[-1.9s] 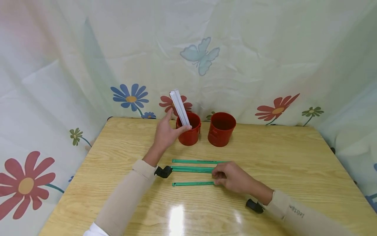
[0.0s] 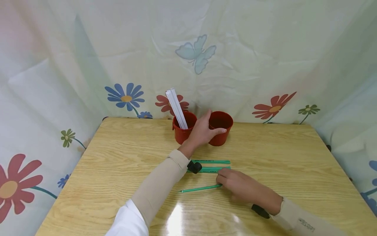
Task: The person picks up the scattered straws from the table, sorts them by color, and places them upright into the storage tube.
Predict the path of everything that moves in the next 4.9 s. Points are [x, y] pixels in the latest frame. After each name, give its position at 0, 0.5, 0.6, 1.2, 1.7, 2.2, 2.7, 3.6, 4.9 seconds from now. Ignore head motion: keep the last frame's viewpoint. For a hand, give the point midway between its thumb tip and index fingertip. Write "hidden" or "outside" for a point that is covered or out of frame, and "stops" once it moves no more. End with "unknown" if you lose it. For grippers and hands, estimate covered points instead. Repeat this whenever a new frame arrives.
green wrapped straw: [209, 187] [212, 179] [213, 174] [221, 146] [224, 131] [226, 117] [227, 104] [225, 88] [216, 111]
right hand: [233, 188] [231, 180] [230, 178] [232, 158] [232, 145] [233, 131] [233, 119] [231, 102] [234, 115]

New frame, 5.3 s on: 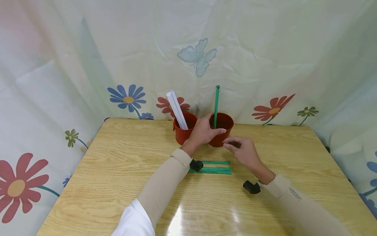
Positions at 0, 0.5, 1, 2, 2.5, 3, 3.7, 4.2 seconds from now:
green wrapped straw: [203, 172] [203, 172] [203, 175] [208, 177] [222, 160] [230, 139] [232, 121] [231, 106]
right hand: [232, 144] [222, 170] [222, 176] [239, 179] [240, 168] [239, 155] [237, 139] [236, 125]

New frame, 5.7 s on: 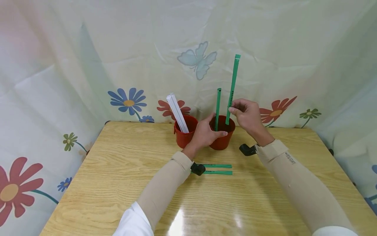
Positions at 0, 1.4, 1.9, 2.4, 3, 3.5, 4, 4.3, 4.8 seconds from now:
green wrapped straw: [232, 91] [234, 120] stops
green wrapped straw: [206, 172] [206, 172] [206, 172] [206, 173] [204, 179] [207, 181] [216, 166] [219, 156] [226, 137]

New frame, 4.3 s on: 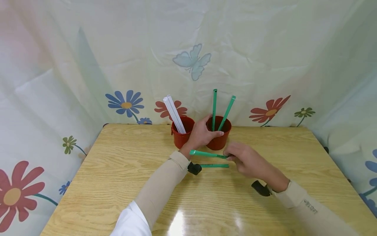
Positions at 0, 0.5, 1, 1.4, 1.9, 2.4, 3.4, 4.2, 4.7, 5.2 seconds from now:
green wrapped straw: [214, 155] [221, 137] [225, 115] [231, 102] [232, 92] [233, 93] [226, 103] [228, 116] stops
right hand: [235, 158] [235, 145] [236, 130] [237, 118] [237, 109] [236, 109] [232, 113] [235, 130] [232, 141] [225, 152]

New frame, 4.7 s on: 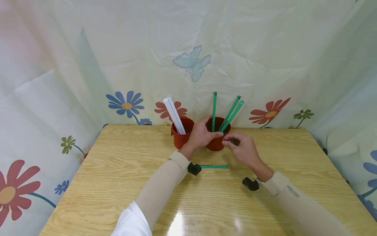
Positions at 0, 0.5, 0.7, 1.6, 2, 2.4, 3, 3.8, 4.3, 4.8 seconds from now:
green wrapped straw: [201, 167] [201, 167] [201, 167] [201, 167] [201, 166] [201, 168] [202, 168] [201, 175] [204, 178] [207, 178]
right hand: [231, 142] [224, 153] [222, 156] [214, 164] [214, 166] [216, 167] [217, 167] [220, 173] [225, 175] [229, 175]

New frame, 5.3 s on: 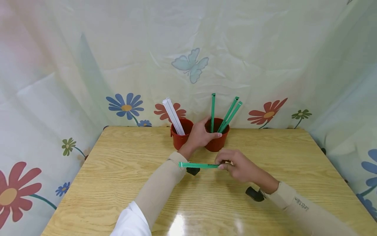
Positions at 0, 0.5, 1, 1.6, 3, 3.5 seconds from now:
green wrapped straw: [206, 166] [206, 148] [210, 130] [218, 118] [223, 100] [223, 99]
right hand: [225, 167] [222, 153] [222, 141] [226, 129] [229, 111] [229, 109]

